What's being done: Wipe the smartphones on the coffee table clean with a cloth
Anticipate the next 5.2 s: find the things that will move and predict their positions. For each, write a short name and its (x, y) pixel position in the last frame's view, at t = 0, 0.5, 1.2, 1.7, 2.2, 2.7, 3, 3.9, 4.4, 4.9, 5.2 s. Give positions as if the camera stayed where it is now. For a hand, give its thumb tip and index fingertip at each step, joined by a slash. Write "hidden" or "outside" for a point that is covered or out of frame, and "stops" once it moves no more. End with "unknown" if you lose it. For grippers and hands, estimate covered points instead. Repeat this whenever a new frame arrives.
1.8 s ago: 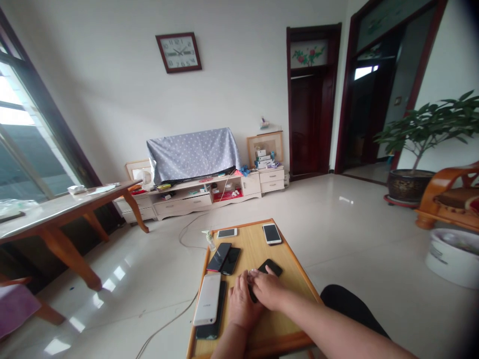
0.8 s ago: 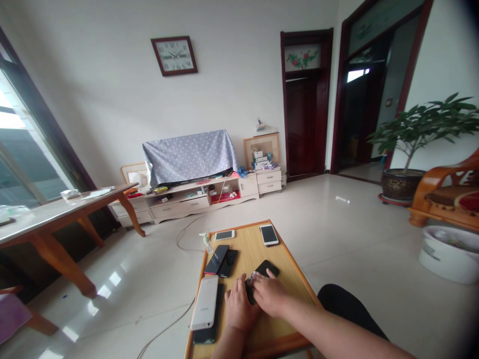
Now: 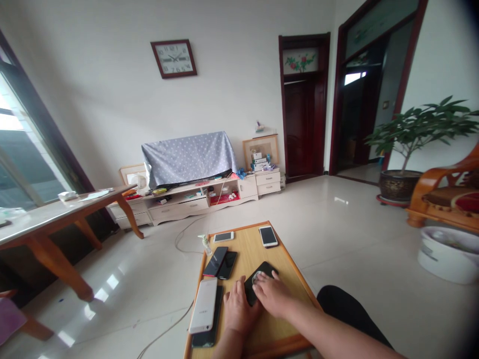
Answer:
small white wiping cloth: (259, 277) (256, 283) (260, 284) (265, 280) (269, 274) (270, 275) (261, 286) (262, 283) (261, 283) (260, 282) (265, 272)
right hand: (255, 286)/(250, 283) (254, 289)/(248, 289) (259, 286)/(254, 289) (263, 282)/(258, 281) (268, 276)/(264, 275) (268, 279)/(264, 281) (260, 290)/(256, 292) (258, 287)/(256, 290) (258, 287)/(256, 292) (258, 287)/(256, 292) (263, 274)/(261, 279)

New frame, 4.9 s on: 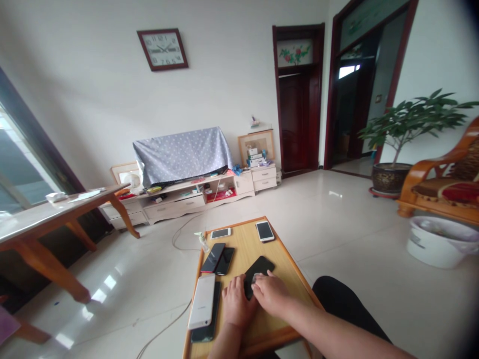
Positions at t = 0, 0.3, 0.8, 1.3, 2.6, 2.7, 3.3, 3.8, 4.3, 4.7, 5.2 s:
small white wiping cloth: (257, 277) (262, 267) (261, 265) (252, 268) (268, 265) (269, 264) (269, 259) (271, 260) (269, 265) hidden hidden
left hand: (250, 292)/(246, 278) (251, 295)/(246, 278) (251, 295)/(246, 278) (251, 294)/(246, 278) (252, 293)/(246, 276) (253, 293)/(246, 276) (253, 290)/(248, 276) (252, 287)/(252, 278) (243, 282)/(246, 281) (239, 281)/(241, 282) (258, 295)/(247, 276)
right hand: (255, 282)/(254, 287) (260, 269)/(258, 274) (259, 268)/(257, 273) (252, 272)/(249, 276) (272, 266)/(267, 267) (273, 264)/(268, 265) (265, 253)/(268, 258) (267, 254)/(269, 259) (266, 259)/(267, 263) (261, 259)/(265, 267) (260, 253)/(264, 257)

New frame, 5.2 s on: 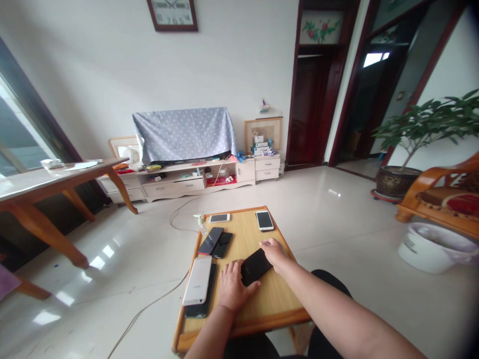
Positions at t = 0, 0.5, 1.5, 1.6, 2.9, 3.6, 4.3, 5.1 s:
small white wiping cloth: hidden hidden (265, 253) (264, 254) (258, 258) (255, 253) (261, 260) (269, 261)
right hand: (260, 242)/(264, 246) (267, 243)/(267, 248) (265, 266)/(260, 254) (263, 268)/(259, 256) (250, 266)/(245, 262) (247, 258)/(246, 259) (252, 273)/(248, 262) (263, 274)/(258, 263)

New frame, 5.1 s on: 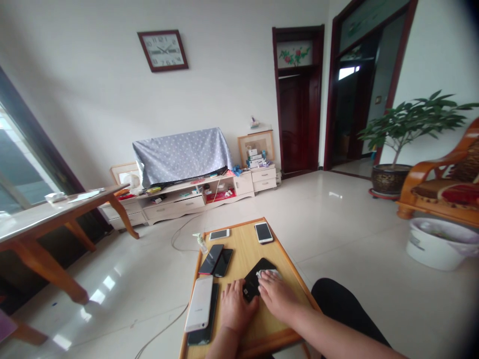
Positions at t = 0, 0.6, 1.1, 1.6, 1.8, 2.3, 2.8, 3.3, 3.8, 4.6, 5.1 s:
black smartphone: (259, 278) (259, 278) (259, 278) (259, 278) (259, 278) (256, 271) (255, 268) stops
small white wiping cloth: (266, 274) (261, 279) (257, 279) (259, 278) (255, 267) (257, 266) (260, 262) (263, 262) (265, 261) (260, 254) (257, 252)
left hand: (253, 298)/(246, 285) (251, 298)/(245, 279) (249, 297)/(243, 276) (249, 293)/(242, 275) (249, 289)/(244, 273) (252, 285)/(245, 271) stops
right hand: (261, 288)/(257, 278) (256, 296)/(247, 291) (255, 295)/(246, 289) (256, 297)/(246, 292) (251, 282)/(244, 276) (254, 279)/(248, 275) (258, 275)/(252, 271) (262, 274)/(256, 270) (264, 274)/(257, 270) (258, 266)/(253, 261) (252, 264)/(248, 259)

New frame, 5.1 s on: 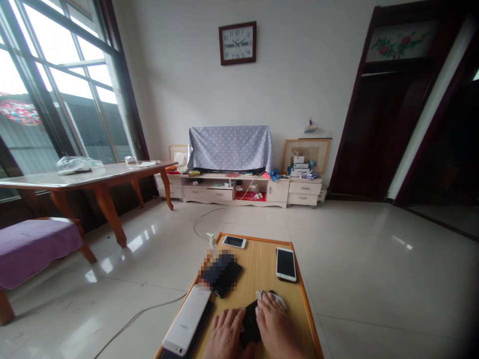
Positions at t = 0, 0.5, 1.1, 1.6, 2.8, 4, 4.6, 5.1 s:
black smartphone: (259, 316) (258, 313) (259, 314) (262, 301) (258, 293) stops
small white wiping cloth: (270, 298) (272, 294) (271, 296) (276, 293) (259, 292) (266, 281) (254, 297) (255, 300)
left hand: (249, 350)/(247, 312) (250, 346)/(247, 314) (251, 343)/(248, 314) (254, 325)/(251, 303) (250, 318)/(246, 299) stops
right hand: (259, 313)/(255, 301) (261, 307)/(257, 294) (265, 311)/(260, 296) (267, 308)/(266, 292) (246, 306)/(244, 293) (254, 292)/(257, 284) (244, 308)/(245, 295) (244, 316)/(243, 300)

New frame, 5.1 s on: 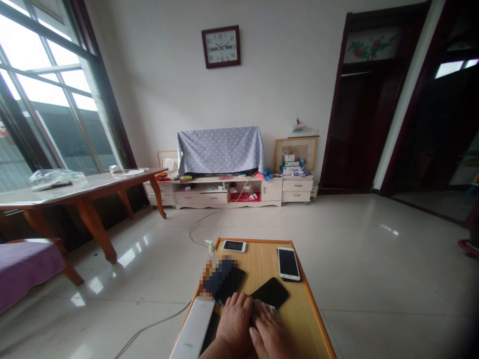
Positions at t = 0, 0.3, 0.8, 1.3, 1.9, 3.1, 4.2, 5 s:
small white wiping cloth: (263, 307) (270, 293) (263, 289) (263, 305) (262, 299) (267, 297) (266, 282) (270, 282)
left hand: (258, 326)/(255, 310) (260, 323)/(256, 307) (261, 324)/(255, 295) (254, 324)/(254, 296) (260, 324)/(255, 296) (259, 327)/(253, 296) (261, 328)/(254, 301) (261, 328)/(255, 307)
right hand: (253, 326)/(250, 308) (261, 305)/(258, 295) (255, 295)/(253, 287) (249, 313)/(251, 294) (250, 311)/(251, 292) (256, 306)/(254, 292) (264, 288)/(261, 278) (265, 296)/(260, 286)

